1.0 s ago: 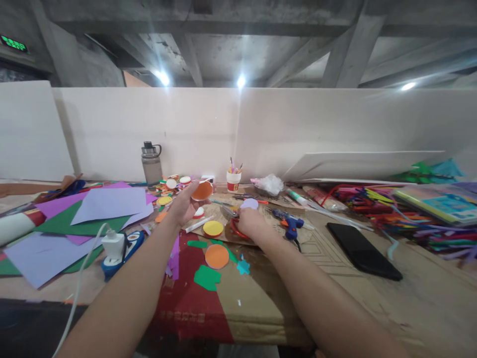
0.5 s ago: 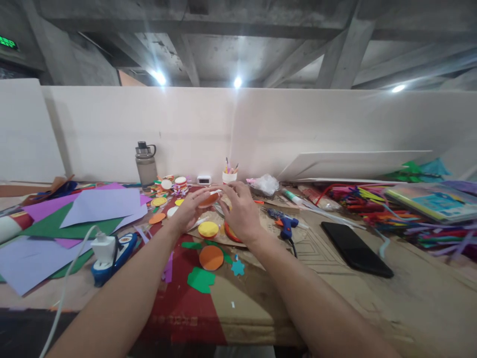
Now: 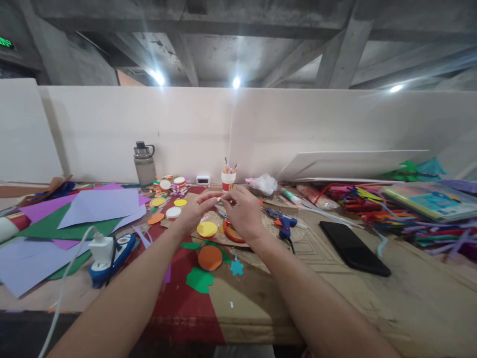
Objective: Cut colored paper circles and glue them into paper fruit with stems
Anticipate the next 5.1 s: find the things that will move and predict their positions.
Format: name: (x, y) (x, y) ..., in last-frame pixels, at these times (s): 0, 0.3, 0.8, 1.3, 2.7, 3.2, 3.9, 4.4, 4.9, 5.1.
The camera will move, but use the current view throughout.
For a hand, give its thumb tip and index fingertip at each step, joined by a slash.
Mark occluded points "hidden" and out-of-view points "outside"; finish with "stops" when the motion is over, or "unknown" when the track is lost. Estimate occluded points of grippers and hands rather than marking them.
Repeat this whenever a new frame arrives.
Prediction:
orange-lined paper cup section: (212, 199) (210, 200) (199, 195) (195, 198) (205, 203) (200, 196) (189, 191) (191, 192) stops
scissors with red and yellow handles: (231, 226) (231, 226) (231, 226) (231, 226) (231, 226) (223, 222) (210, 209) (206, 219) stops
left hand: (217, 199)/(224, 194) (217, 200)/(224, 195) (193, 182)/(204, 182) (199, 189)/(198, 188) (205, 197)/(203, 197) (197, 192)/(197, 188) (185, 186)/(183, 188) (188, 187)/(188, 186) (192, 186)/(193, 181) (191, 187)/(192, 183)
right hand: (225, 199)/(223, 203) (219, 200)/(222, 203) (219, 204)/(223, 205) (228, 232)/(224, 234) (232, 211)/(232, 214) (231, 221)/(230, 210) (213, 214)/(209, 202) (206, 221)/(206, 222) (206, 217)/(207, 220) (207, 216)/(208, 220)

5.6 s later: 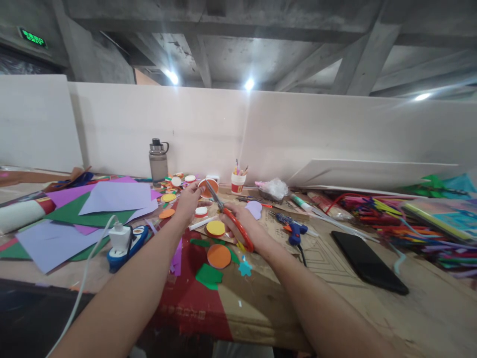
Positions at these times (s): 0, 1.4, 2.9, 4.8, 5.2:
orange-lined paper cup section: (209, 187) (211, 188) (206, 189) (200, 193) (199, 192)
left hand: (208, 186)/(208, 184) (210, 187)/(213, 182) (207, 186)/(208, 181) (200, 186)/(198, 185) (200, 186)/(199, 184)
right hand: (219, 217)/(218, 216) (219, 216)/(220, 220) (217, 211)/(217, 218) (228, 211)/(225, 204) (237, 213)/(228, 201)

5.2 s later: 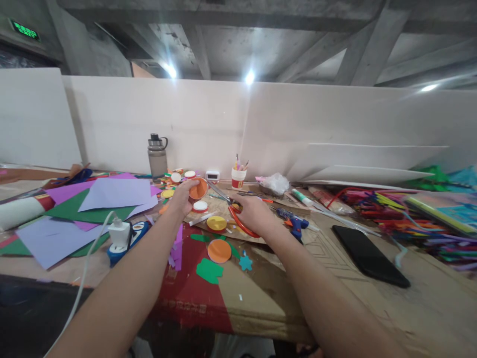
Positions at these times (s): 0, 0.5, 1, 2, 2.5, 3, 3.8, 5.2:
orange-lined paper cup section: (198, 188) (200, 188) (198, 188) (197, 188) (200, 188) (200, 188) (204, 203) (202, 202)
left hand: (199, 182)/(198, 179) (204, 182)/(202, 181) (203, 184)/(202, 182) (201, 182)/(201, 181) (204, 182)/(204, 182) (204, 181)/(203, 182) (209, 196)/(208, 194) (207, 194)/(206, 193)
right hand: (237, 208)/(228, 197) (238, 208)/(230, 196) (237, 208)/(228, 198) (235, 207)/(230, 196) (235, 206)/(229, 194) (236, 205)/(227, 193) (238, 213)/(232, 206) (236, 214)/(230, 206)

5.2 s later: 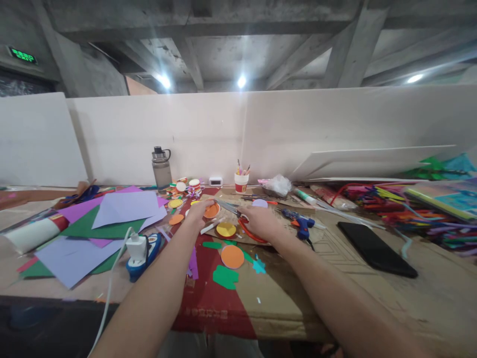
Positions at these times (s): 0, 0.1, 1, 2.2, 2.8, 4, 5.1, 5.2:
orange-lined paper cup section: (211, 210) (211, 210) (211, 210) (208, 208) (209, 209) (225, 207) (234, 215) (234, 215)
scissors with red and yellow handles: (241, 217) (242, 217) (242, 218) (243, 216) (243, 216) (249, 226) (258, 235) (258, 235)
left hand: (215, 202)/(214, 200) (215, 202)/(214, 200) (215, 203)/(213, 201) (212, 199)/(211, 197) (212, 199)/(211, 198) (230, 199)/(229, 198) (241, 208)/(241, 206) (240, 209)/(241, 207)
right hand: (245, 219)/(238, 211) (246, 219)/(238, 211) (245, 220)/(237, 210) (243, 218)/(237, 208) (244, 218)/(238, 211) (250, 226)/(250, 224) (244, 205)/(243, 208) (244, 206)/(243, 209)

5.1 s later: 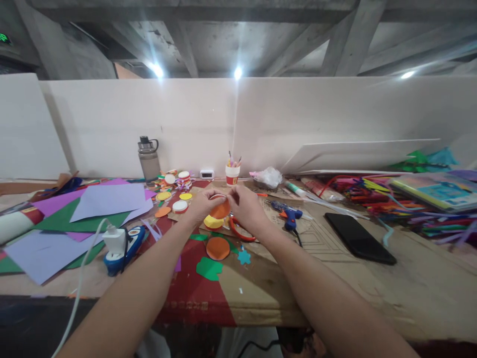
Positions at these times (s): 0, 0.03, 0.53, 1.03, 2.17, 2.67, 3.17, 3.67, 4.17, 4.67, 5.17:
orange-lined paper cup section: (219, 207) (219, 207) (206, 195) (200, 193) (208, 192) (213, 190) (219, 189) stops
yellow-topped paper cup section: (213, 222) (213, 222) (213, 222) (213, 222) (221, 194) stops
left hand: (226, 200)/(227, 198) (226, 201)/(227, 198) (212, 192)/(213, 190) (199, 184)/(197, 183) (205, 184)/(202, 183) unknown
right hand: (230, 197)/(229, 200) (230, 197)/(229, 200) (230, 194)/(231, 201) (231, 211)/(231, 218) (220, 199)/(219, 186) (223, 200)/(224, 182) (224, 201)/(225, 182) (224, 202)/(223, 181) stops

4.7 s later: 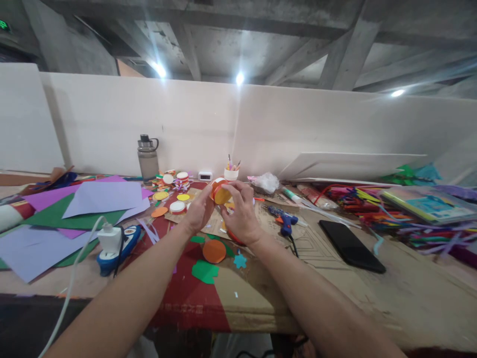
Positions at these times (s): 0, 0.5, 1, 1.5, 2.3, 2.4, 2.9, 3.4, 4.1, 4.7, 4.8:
left hand: (214, 183)/(226, 177) (216, 185)/(229, 184) (223, 195)/(224, 183) (219, 194)/(218, 182) (211, 186)/(213, 183) (213, 186)/(213, 183) (215, 183)/(220, 187) (215, 185)/(219, 178) (216, 194)/(217, 178) stops
right hand: (226, 204)/(222, 185) (226, 204)/(221, 185) (222, 202)/(223, 181) (224, 196)/(224, 188) (220, 199)/(222, 190) (223, 199)/(227, 186) (224, 201)/(229, 177) (224, 200)/(226, 175) (219, 204)/(223, 177) stops

